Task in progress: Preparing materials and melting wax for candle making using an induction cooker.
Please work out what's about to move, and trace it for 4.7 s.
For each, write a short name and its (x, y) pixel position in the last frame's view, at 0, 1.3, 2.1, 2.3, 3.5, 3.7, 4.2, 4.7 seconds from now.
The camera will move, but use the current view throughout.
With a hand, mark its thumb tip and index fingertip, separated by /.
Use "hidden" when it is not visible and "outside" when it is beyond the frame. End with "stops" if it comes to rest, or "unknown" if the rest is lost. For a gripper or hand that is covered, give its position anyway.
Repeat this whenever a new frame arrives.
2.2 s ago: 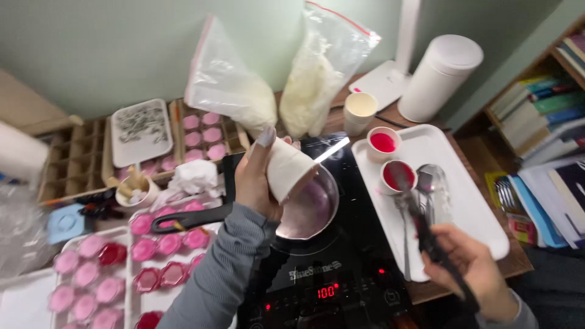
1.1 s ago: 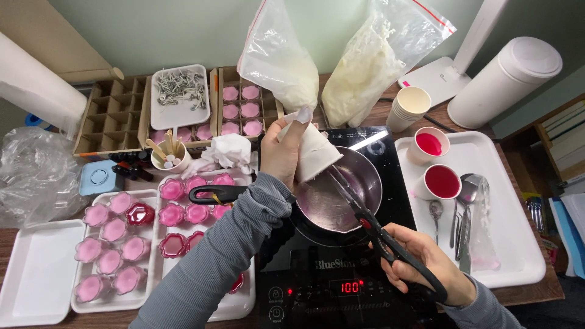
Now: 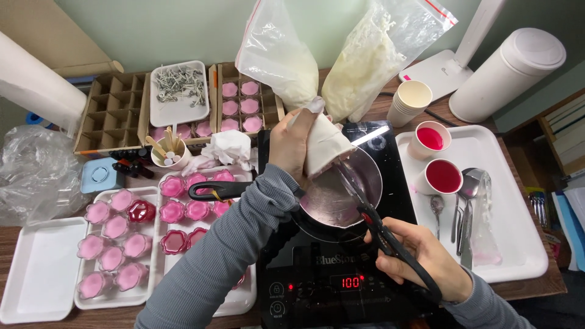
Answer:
white paper cup: (324, 143) (313, 150) (308, 162) (309, 162) (319, 164) (321, 165) (320, 158) (302, 149)
black-handled scissors: (376, 223) (381, 193) (377, 196) (377, 197) (377, 207) (380, 208) (389, 209) (384, 208)
left hand: (318, 102)/(323, 110) (296, 114)/(292, 115) (305, 125)/(295, 130) (305, 126)/(297, 130) (323, 128)/(309, 125) (335, 134)/(314, 125) (314, 118)/(303, 120) (266, 114)/(289, 124)
right hand: (376, 261)/(369, 244) (399, 226)/(407, 185) (407, 223)/(401, 190) (405, 222)/(398, 189) (379, 235)/(385, 213) (381, 235)/(390, 216) (395, 240)/(407, 221) (385, 244)/(385, 220)

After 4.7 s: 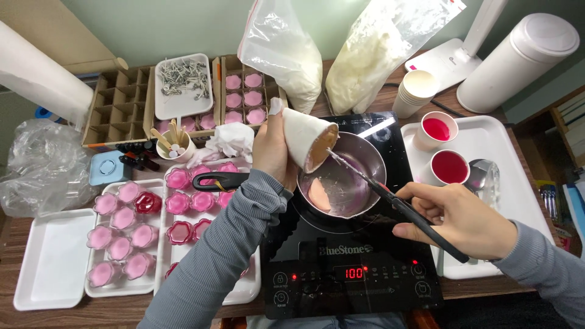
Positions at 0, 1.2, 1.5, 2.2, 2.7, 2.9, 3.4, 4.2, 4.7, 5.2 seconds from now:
white paper cup: (308, 139) (307, 140) (308, 140) (311, 140) (317, 146) (317, 144) (319, 144) (320, 145) (321, 149) (324, 149)
black-handled scissors: (391, 197) (383, 199) (383, 199) (384, 200) (386, 195) (387, 194) (386, 196) (388, 202) (381, 205) (377, 206)
left hand: (272, 103)/(296, 114) (276, 107)/(282, 115) (280, 109)/(285, 115) (283, 109)/(290, 116) (311, 115)/(291, 108) (305, 110)/(293, 107) (314, 108)/(291, 103) (311, 111)/(305, 108) (321, 118)/(310, 110) (323, 118)/(310, 112)
right hand: (392, 233)/(392, 209) (381, 235)/(383, 206) (381, 233)/(383, 206) (380, 232)/(384, 208) (387, 228)/(393, 207) (386, 225)/(391, 211) (388, 224)/(386, 218) (404, 233)/(392, 232) (399, 227)/(382, 241) (392, 230)/(381, 247)

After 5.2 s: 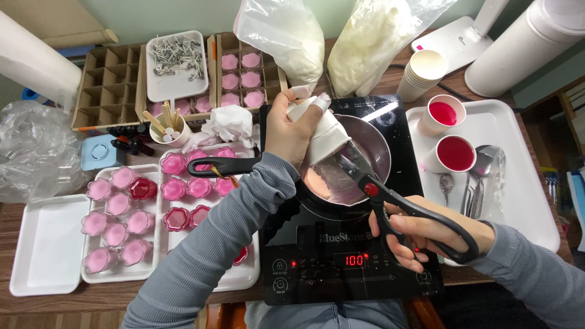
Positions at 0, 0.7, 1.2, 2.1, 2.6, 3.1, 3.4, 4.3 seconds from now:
white paper cup: (324, 133) (324, 132) (337, 136) (320, 125) (321, 126) (322, 119) (312, 116) (313, 112)
black-handled scissors: (379, 193) (379, 197) (372, 194) (400, 187) (400, 177) (389, 174) (384, 181) (383, 188)
left hand: (324, 100)/(311, 93) (327, 98)/(308, 91) (340, 99)/(317, 94) (303, 85)/(299, 91) (294, 83)/(304, 100) (302, 101)/(318, 102) (295, 91)/(315, 99) (314, 96)/(299, 93)
right hand: (394, 218)/(381, 235) (389, 225)/(385, 240) (379, 221)/(379, 236) (406, 226)/(415, 220) (396, 210)/(413, 185) (394, 208)/(394, 207) (393, 221)/(391, 219) (382, 221)/(390, 213)

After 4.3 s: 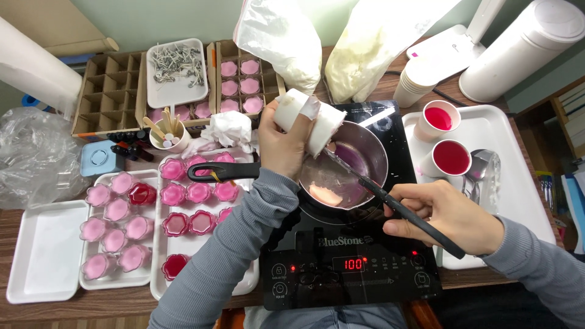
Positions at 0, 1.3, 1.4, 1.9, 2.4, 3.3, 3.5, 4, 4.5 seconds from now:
white paper cup: (312, 120) (310, 121) (310, 122) (313, 130) (315, 125) (316, 127) (315, 124) (318, 126) (321, 127)
black-handled scissors: (383, 195) (386, 185) (384, 183) (378, 185) (380, 185) (380, 185) (383, 188) (404, 188) (395, 184)
left hand: (313, 104)/(298, 101) (313, 107)/(285, 96) (313, 109)/(288, 101) (319, 119)/(290, 108) (322, 113)/(292, 105) (328, 115)/(297, 106) (334, 115)/(300, 101) (335, 113)/(301, 99) (306, 103)/(303, 98)
right hand: (382, 228)/(390, 220) (377, 219)/(391, 192) (375, 216)/(389, 184) (368, 220)/(379, 192) (374, 213)/(384, 190) (380, 216)/(388, 194) (385, 218)/(394, 200) (404, 221)/(420, 199) (409, 219)/(406, 218)

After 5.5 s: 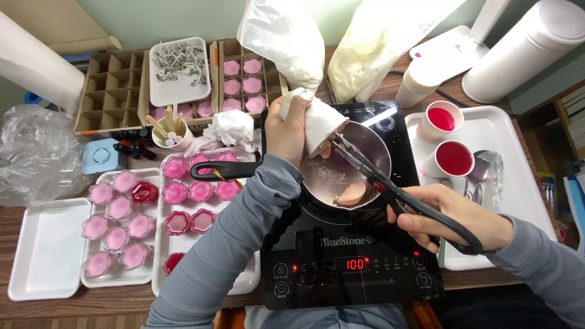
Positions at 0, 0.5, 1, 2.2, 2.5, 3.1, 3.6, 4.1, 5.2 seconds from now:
black-handled scissors: (386, 187) (385, 190) (388, 190) (398, 167) (397, 166) (405, 158) (404, 160) (397, 157) (401, 164)
left hand: (302, 98)/(302, 95) (304, 99)/(301, 94) (301, 99)/(298, 96) (299, 104)/(299, 105) (305, 102)/(301, 106) (307, 101)/(307, 109) (310, 98)/(297, 107) (308, 100)/(302, 110) (312, 96)/(299, 101)
right hand: (401, 219)/(395, 226) (398, 223)/(395, 228) (392, 225)/(397, 215) (420, 179)/(433, 155) (415, 176)/(433, 150) (431, 162)/(444, 125) (437, 165)/(449, 139) (447, 156)/(443, 137) (427, 177)/(436, 159)

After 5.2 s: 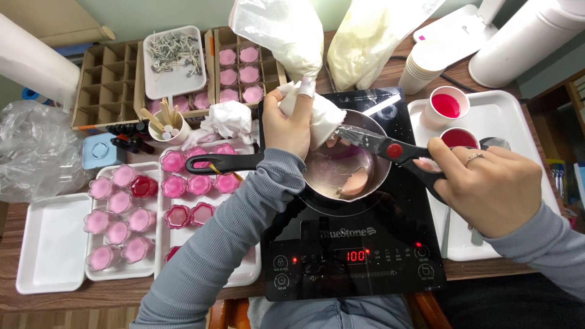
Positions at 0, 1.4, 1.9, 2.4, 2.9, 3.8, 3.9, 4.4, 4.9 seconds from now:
white paper cup: (319, 115) (319, 113) (324, 120) (323, 117) (326, 117) (324, 115) (325, 115) (328, 121) (330, 120)
black-handled scissors: (401, 153) (393, 175) (385, 176) (381, 176) (385, 177) (386, 174) (387, 175) (386, 179) (385, 182)
left hand: (309, 84)/(296, 91) (298, 89)/(297, 84) (312, 99)/(311, 90) (312, 90)/(311, 84) (313, 90)/(311, 84) (309, 88)/(311, 89) (310, 89)/(312, 89) (321, 89)/(310, 85) (319, 92)/(303, 81)
right hand: (429, 166)/(437, 147) (406, 205)/(394, 208) (396, 203)/(389, 214) (387, 211)/(389, 217) (389, 215)/(394, 219) (389, 207)/(396, 215) (394, 207)/(398, 215) (391, 210)/(399, 221) (385, 211)/(390, 223)

